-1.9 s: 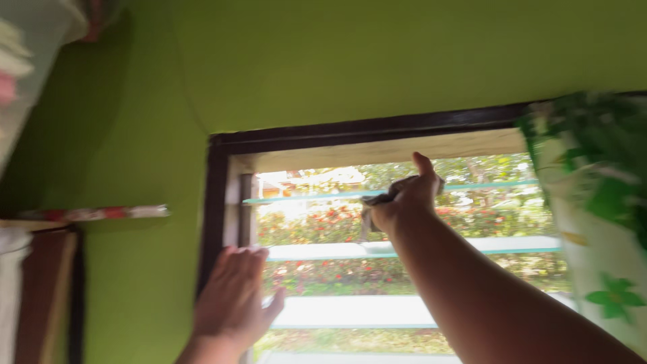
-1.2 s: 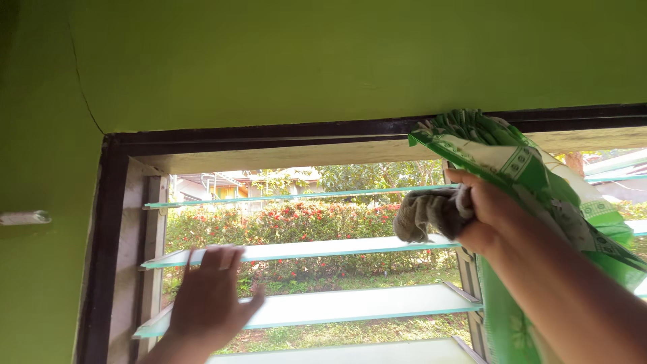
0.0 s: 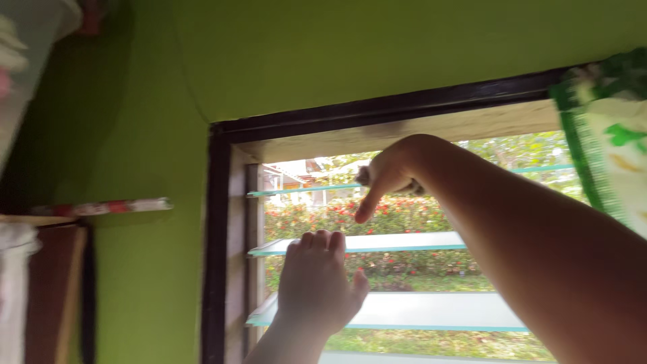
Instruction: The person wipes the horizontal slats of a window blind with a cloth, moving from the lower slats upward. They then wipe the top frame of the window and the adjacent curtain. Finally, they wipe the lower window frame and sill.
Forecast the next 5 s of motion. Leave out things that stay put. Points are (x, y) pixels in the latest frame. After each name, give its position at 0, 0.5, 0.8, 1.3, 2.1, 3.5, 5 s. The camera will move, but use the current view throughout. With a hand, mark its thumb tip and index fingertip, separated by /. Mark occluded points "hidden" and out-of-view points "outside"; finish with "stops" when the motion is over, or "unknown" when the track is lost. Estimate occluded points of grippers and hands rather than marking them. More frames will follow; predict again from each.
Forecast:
grey cleaning cloth: (389, 182) (263, 186) (260, 188) (334, 186) (539, 165) (269, 190) outside
green floral curtain panel: (612, 152) (612, 152) (612, 152) (612, 152) outside hidden outside
left hand: (360, 278)/(338, 249) (343, 267)/(326, 252) (341, 267)/(326, 247) (334, 271)/(322, 251) (343, 270)/(324, 249) (338, 274)/(320, 251) (422, 333)/(412, 280)
right hand: (361, 224)/(376, 192) (268, 222)/(273, 200) (256, 224)/(282, 207) (334, 232)/(360, 209) (553, 212)/(575, 187) (277, 221)/(293, 206) outside/(639, 239)

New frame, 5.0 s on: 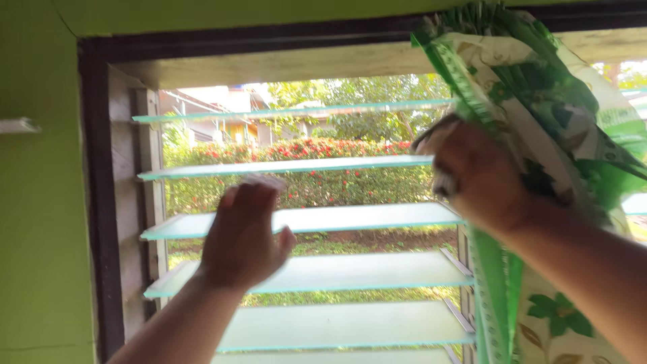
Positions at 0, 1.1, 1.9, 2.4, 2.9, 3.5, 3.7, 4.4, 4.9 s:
grey cleaning cloth: (437, 154) (248, 307) (537, 64) (514, 75) (469, 93) (517, 79) (512, 89) (501, 86) (540, 93)
green floral curtain panel: (546, 187) (463, 227) (516, 170) (509, 159) (361, 151) (359, 139) (364, 142) (351, 135) (319, 145)
left hand: (285, 230)/(278, 190) outside/(259, 338) (439, 55)/(417, 47) (397, 58)/(410, 40) (169, 62)/(156, 57) (210, 54)/(198, 23) (387, 57)/(353, 63) (293, 47)/(291, 37) (376, 93)/(375, 100)
right hand: (442, 167)/(424, 153) (227, 351)/(227, 335) (509, 39)/(520, 10) (501, 44)/(510, 52) (474, 66)/(479, 67) (516, 54)/(513, 42) (509, 63)/(508, 51) (508, 54)/(501, 62) (538, 65)/(535, 62)

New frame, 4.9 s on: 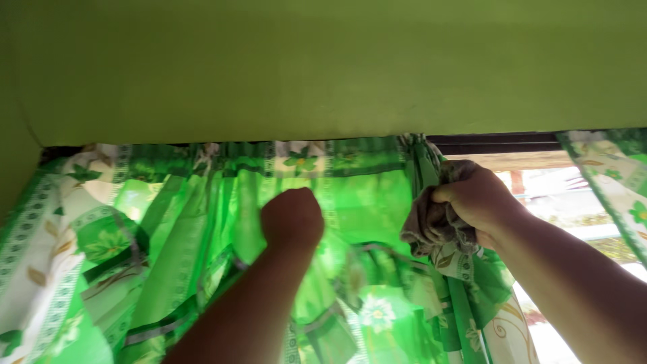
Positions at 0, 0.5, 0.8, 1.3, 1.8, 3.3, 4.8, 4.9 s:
grey cleaning cloth: (438, 217) (419, 237) (455, 232) (420, 219) (386, 222) (419, 218) (587, 233) (600, 229)
green floral curtain panel: (253, 253) (286, 254) (261, 263) (276, 268) (251, 254) (269, 259) (339, 235) (339, 235)
left hand: (304, 208)/(305, 213) (252, 208)/(247, 188) (375, 220)/(337, 200) (223, 178)/(218, 185) (355, 175)/(329, 177) (349, 186)/(334, 172) (560, 193)/(534, 166) (582, 181)/(556, 159)
right hand: (432, 195)/(432, 191) (417, 211)/(415, 205) (452, 206)/(448, 205) (410, 200)/(403, 201) (379, 202)/(374, 200) (415, 196)/(413, 185) (575, 213)/(570, 176) (592, 207)/(588, 167)

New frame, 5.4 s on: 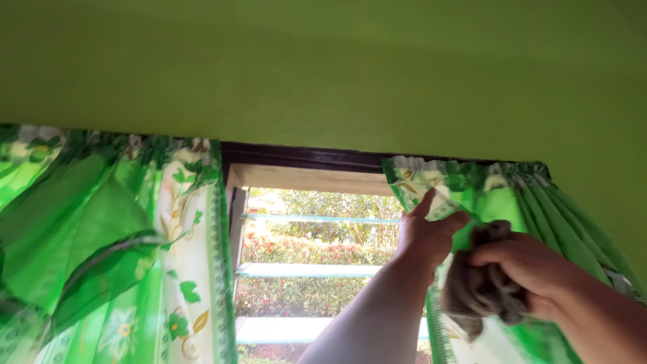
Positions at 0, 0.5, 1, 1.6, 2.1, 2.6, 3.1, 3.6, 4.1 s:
grey cleaning cloth: (481, 283) (335, 267) (291, 267) (434, 264) (347, 276) (418, 306) outside outside hidden
green floral curtain panel: (531, 243) (416, 236) (403, 251) (400, 258) (414, 268) (397, 272) (398, 322) stops
left hand: (462, 219)/(430, 194) (270, 183)/(274, 178) (271, 178)/(260, 159) (361, 207)/(355, 188) (239, 188)/(232, 191) (331, 255)/(319, 250) (304, 338)/(273, 289) outside unknown
right hand: (472, 257)/(472, 265) (323, 246)/(316, 215) (290, 243)/(281, 211) (431, 240)/(429, 237) (351, 255)/(346, 208) (419, 284)/(409, 260) outside/(442, 305) outside unknown

